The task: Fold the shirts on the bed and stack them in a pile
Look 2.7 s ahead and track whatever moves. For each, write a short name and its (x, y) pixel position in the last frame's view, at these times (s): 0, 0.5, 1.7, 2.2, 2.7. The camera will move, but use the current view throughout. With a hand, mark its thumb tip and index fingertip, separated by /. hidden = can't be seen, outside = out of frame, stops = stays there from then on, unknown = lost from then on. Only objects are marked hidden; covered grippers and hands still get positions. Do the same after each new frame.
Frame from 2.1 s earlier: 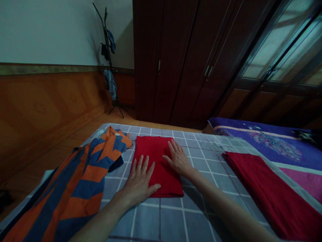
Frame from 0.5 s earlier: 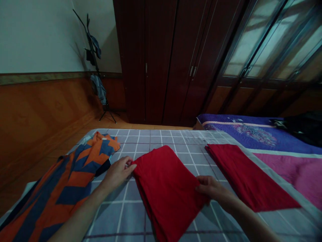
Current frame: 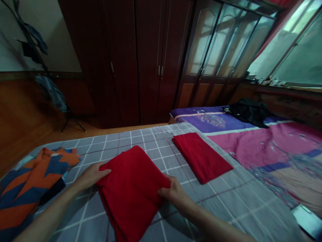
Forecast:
folded red shirt: (132, 188) (188, 164) (202, 156) stops
left hand: (113, 169)/(111, 169) (163, 141)/(159, 138) (180, 135)/(178, 135) (205, 148)/(206, 145) (191, 142)/(185, 134)
right hand: (160, 193)/(154, 183) (219, 166)/(211, 157) unknown

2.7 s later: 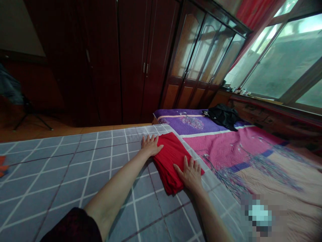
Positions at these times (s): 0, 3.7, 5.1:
orange and blue striped shirt: (3, 166) outside (75, 225)

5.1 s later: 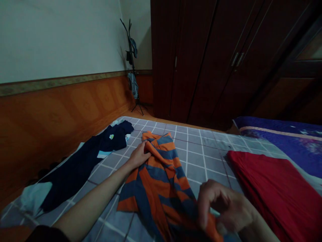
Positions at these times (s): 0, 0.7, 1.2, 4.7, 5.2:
orange and blue striped shirt: (161, 188) (165, 185) (177, 183) hidden hidden
left hand: (152, 154)/(152, 145) (159, 144)/(159, 145) (159, 148)/(155, 149) unknown
right hand: (221, 228)/(202, 223) (182, 172)/(186, 151) (209, 161)/(207, 160) unknown

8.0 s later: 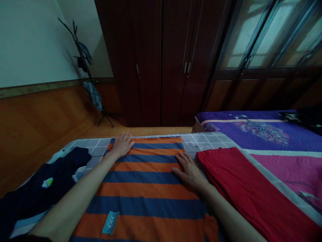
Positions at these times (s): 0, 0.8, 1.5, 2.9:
orange and blue striped shirt: (148, 190) (147, 188) (148, 202) (148, 202)
left hand: (136, 143)/(133, 136) (181, 150)/(180, 141) (143, 153)/(142, 144) (141, 182)/(140, 165)
right hand: (173, 168)/(176, 156) (179, 163)/(180, 152) (172, 172)/(176, 157) (173, 175)/(174, 160)

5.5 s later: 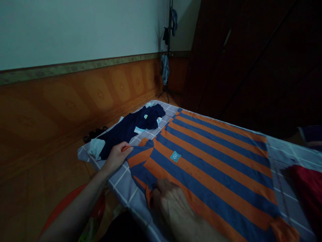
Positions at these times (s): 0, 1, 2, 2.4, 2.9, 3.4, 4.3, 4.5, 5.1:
orange and blue striped shirt: (206, 168) (205, 163) (197, 155) (197, 155) (198, 156) (199, 158) (201, 159) (201, 160) (201, 162)
left hand: (133, 147)/(131, 150) (134, 147)/(133, 144) (136, 155)/(134, 152) (134, 153)/(133, 150) (129, 142)/(126, 143) (131, 150)/(130, 149) (132, 168)/(140, 168) (129, 165)/(135, 166) (129, 166)/(136, 165)
right hand: (158, 202)/(152, 203) (138, 190)/(141, 169) (147, 134)/(145, 134) (146, 135)/(145, 131) (150, 138)/(144, 133) (153, 137)/(146, 136) (168, 146)/(162, 147) (162, 143)/(161, 146) (159, 145)/(159, 146)

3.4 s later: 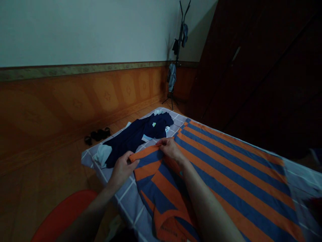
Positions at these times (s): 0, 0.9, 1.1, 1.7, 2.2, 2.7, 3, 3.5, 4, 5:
orange and blue striped shirt: (216, 180) (217, 181) (218, 182) (218, 184) (218, 188) (222, 190) (221, 195) (221, 195) (208, 182) (206, 169)
left hand: (139, 160)/(138, 159) (139, 182)/(147, 182) (136, 178)/(143, 180) (136, 179)/(143, 179) (143, 189)/(146, 197) (157, 189)/(162, 193) (158, 189)/(168, 182) (216, 208)/(212, 212) outside outside
right hand: (161, 148)/(155, 146) (177, 159)/(171, 160) (172, 156)/(170, 159) (168, 157)/(168, 159) (164, 158)/(164, 149) (161, 160)/(164, 148) (163, 158)/(167, 148) (223, 178)/(222, 171) outside outside

